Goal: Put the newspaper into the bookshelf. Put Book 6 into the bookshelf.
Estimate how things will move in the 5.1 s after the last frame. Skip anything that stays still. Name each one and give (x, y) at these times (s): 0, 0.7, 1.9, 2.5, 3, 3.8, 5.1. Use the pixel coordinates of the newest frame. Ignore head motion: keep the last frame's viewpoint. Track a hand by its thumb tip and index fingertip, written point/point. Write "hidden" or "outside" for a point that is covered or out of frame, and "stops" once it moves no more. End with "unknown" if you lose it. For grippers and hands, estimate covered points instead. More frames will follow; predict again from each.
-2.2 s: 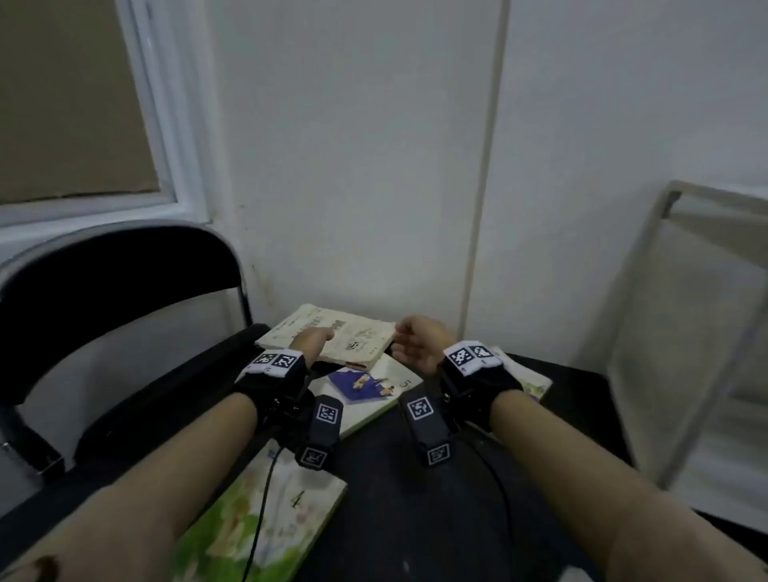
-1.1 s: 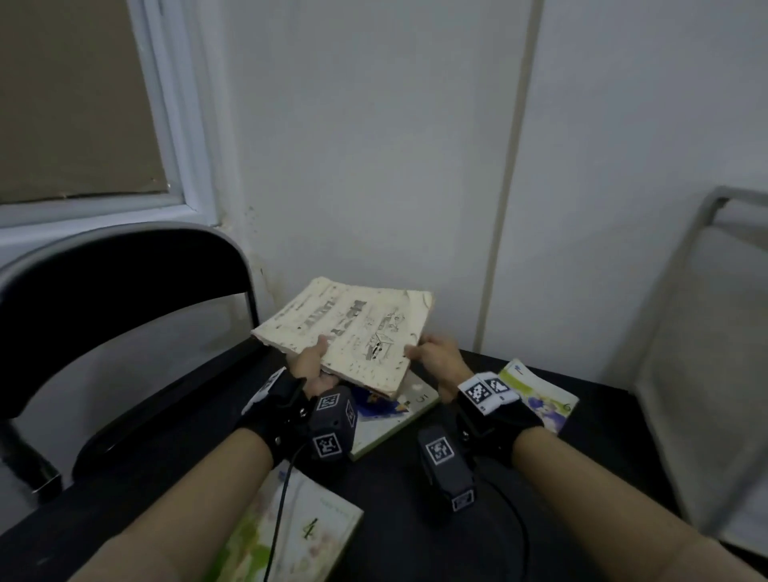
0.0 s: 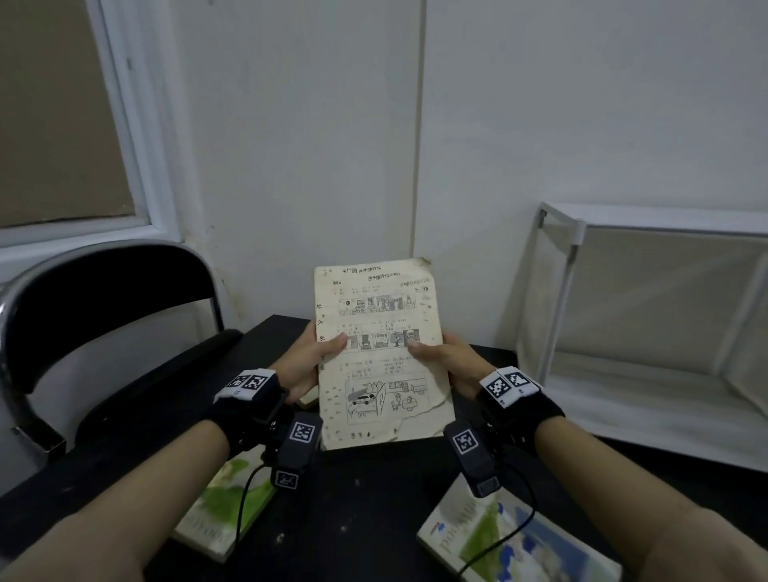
yellowed newspaper: (380, 352) (421, 273) (239, 357) (206, 388) (178, 366) outside outside
left hand: (350, 342)/(350, 317) (312, 233)/(349, 246) (116, 428)/(168, 424) (77, 440)/(132, 436) (72, 412)/(127, 410) (14, 460)/(28, 446) (26, 398)/(59, 392)
right hand: (406, 350)/(402, 335) (457, 283)/(455, 264) (257, 369)/(264, 364) (222, 399)/(243, 389) (184, 407)/(234, 386) (19, 459)/(21, 464) (146, 382)/(169, 363)

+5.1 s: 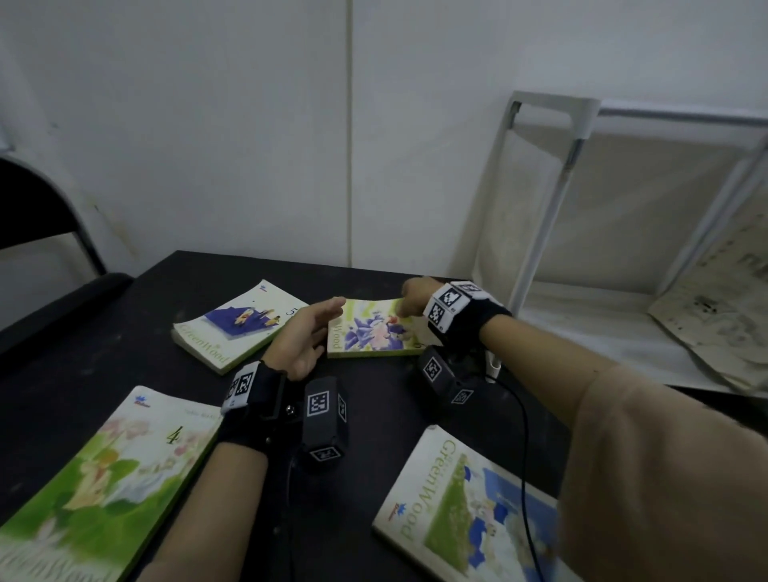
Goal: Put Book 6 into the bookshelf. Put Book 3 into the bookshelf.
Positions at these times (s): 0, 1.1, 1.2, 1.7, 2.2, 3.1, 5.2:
GreenWood book 6 (purple figures on cover): (379, 329) (758, 385) (766, 371) (690, 305) outside outside outside
GreenWood book 3 (red-haired figure on cover): (532, 430) (532, 430) (532, 430) (532, 430) (532, 430) (532, 430) outside
left hand: (346, 302)/(352, 305) (588, 316)/(574, 285) (597, 327)/(587, 295) (555, 300)/(545, 300) (603, 337)/(603, 331) outside/(755, 388) (731, 390)/(680, 366)
right hand: (397, 313)/(405, 302) (612, 354)/(601, 334) (617, 345)/(599, 319) (601, 313)/(654, 294) (657, 361)/(649, 346) outside (743, 355)/(752, 361)

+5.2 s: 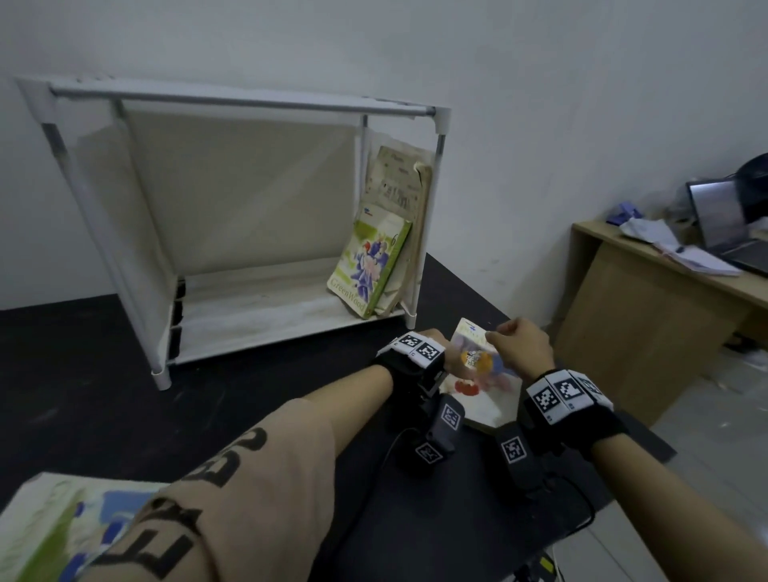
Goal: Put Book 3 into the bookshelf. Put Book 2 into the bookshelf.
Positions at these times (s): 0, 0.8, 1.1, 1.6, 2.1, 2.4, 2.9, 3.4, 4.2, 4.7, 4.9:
GreenWood book 3 (red-haired figure on cover): (482, 374) (426, 328) (436, 321) (444, 320) (419, 376) (353, 448) (219, 524) (224, 483) (276, 415) stops
GreenWood book 2 (blue sky and grass cover): (74, 528) (74, 528) (74, 528) (74, 528) (74, 528) (74, 528) (74, 528) (74, 528) (74, 528) (74, 528) (197, 558)
left hand: (474, 364)/(450, 351) (416, 330)/(398, 312) (413, 321)/(408, 317) (418, 324)/(427, 322) (405, 374)/(376, 330) (353, 393)/(355, 387) (246, 413)/(249, 420) (260, 405)/(258, 403) (203, 412)/(221, 392) (124, 467)/(147, 442) (122, 479)/(144, 456)
right hand: (487, 333)/(492, 336) (467, 313)/(469, 326) (476, 335)/(475, 344) (458, 345)/(456, 349) (432, 373)/(434, 365) (368, 399)/(369, 393) (342, 451)/(334, 476) (307, 466)/(295, 496) (246, 411)/(248, 427) (159, 496)/(175, 489) (175, 531)/(210, 503)

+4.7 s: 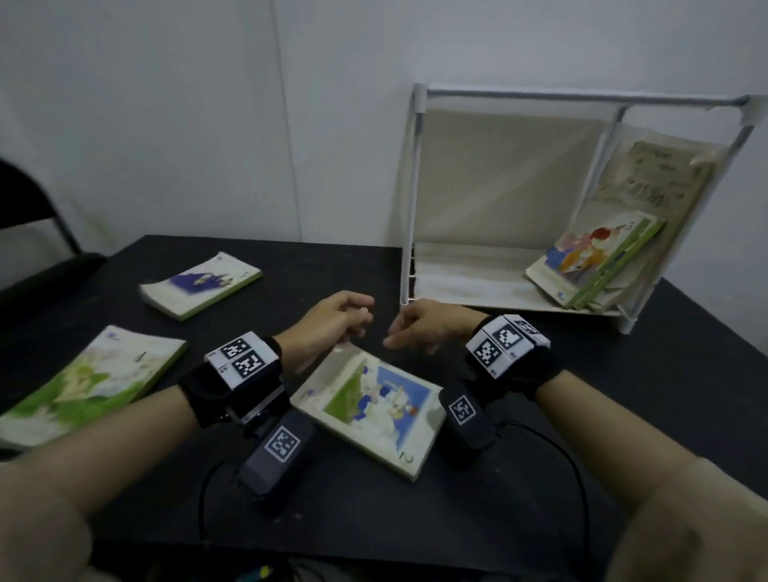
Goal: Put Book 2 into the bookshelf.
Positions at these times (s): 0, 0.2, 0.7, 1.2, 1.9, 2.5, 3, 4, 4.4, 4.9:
GreenWood book 2 (blue sky and grass cover): (374, 406) (398, 395) (510, 397) (524, 304) (535, 289) (574, 283) (637, 280) (383, 281) (355, 270) (348, 265)
left hand: (366, 312)/(377, 300) (364, 320)/(373, 310) (483, 348)/(495, 336) (480, 293)/(476, 286) (505, 270)/(486, 282) (542, 221)/(553, 243) (601, 236)/(605, 254) (324, 287)/(335, 298) (281, 279)/(288, 292) (278, 269)/(288, 281)
right hand: (381, 341)/(389, 341) (391, 369)/(409, 361) (509, 372)/(513, 368) (577, 295)/(591, 281) (557, 264)/(560, 272) (608, 263)/(604, 254) (676, 260)/(677, 248) (387, 285)/(400, 281) (352, 272)/(372, 269) (340, 263)/(361, 267)

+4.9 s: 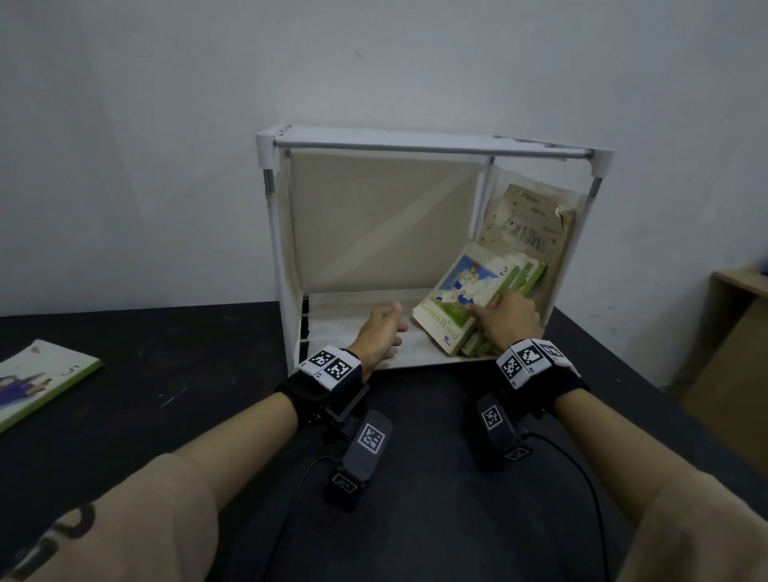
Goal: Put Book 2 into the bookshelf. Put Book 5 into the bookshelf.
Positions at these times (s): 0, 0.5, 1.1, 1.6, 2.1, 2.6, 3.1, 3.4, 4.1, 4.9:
GreenWood book 2 (blue sky and grass cover): (464, 296) outside stops
GreenWood book 5 (white and dark blue cover): (36, 382) (36, 382) (36, 382) (431, 312) (489, 344) (707, 445) (747, 440) (746, 427) outside outside
left hand: (396, 298)/(401, 311) (418, 297)/(437, 302) (421, 325)/(443, 330) (435, 316)/(428, 302) (503, 376)/(473, 330) (726, 468)/(687, 407) outside/(708, 426) outside/(705, 413) outside outside
right hand: (465, 303)/(489, 312) (442, 309)/(459, 316) (449, 325)/(467, 334) (472, 362)/(486, 369) (579, 425)/(586, 430) outside outside outside outside outside

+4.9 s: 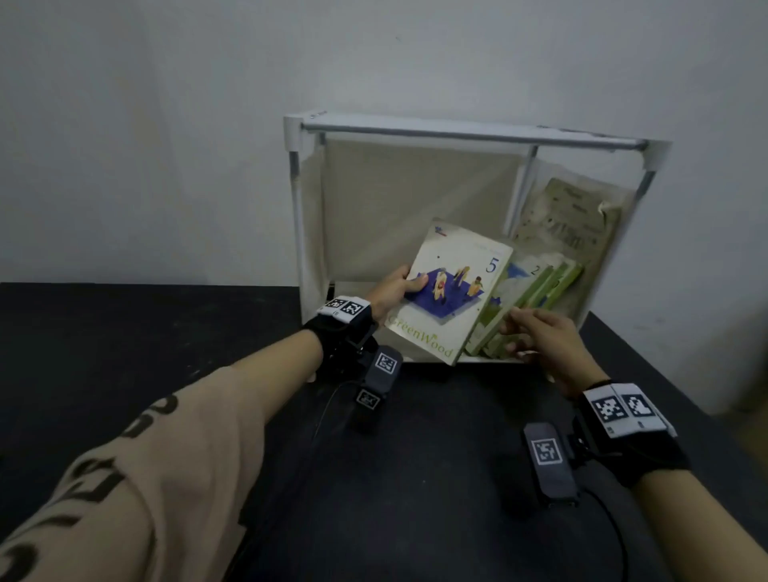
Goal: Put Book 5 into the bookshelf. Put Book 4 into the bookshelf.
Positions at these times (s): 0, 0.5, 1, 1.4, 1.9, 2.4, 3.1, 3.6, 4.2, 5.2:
GreenWood book 5 (white and dark blue cover): (448, 290) (444, 294) (457, 299) (409, 330) (213, 394) (48, 466) outside outside outside hidden
GreenWood book 4 (green floral cover): (145, 399) (145, 399) (145, 399) (145, 399) (145, 399) (145, 399) (145, 399) (145, 399) (145, 399) (299, 350)
left hand: (427, 279)/(428, 276) (426, 284)/(425, 274) (433, 264)/(437, 257) (394, 301)/(400, 288) (185, 370)/(191, 355) (11, 441)/(23, 425) outside outside outside (218, 393)/(241, 374)
right hand: (511, 307)/(505, 319) (488, 310)/(483, 322) (475, 322)/(468, 332) (414, 360)/(407, 370) (175, 441)/(176, 459) outside outside outside outside (276, 347)/(294, 348)

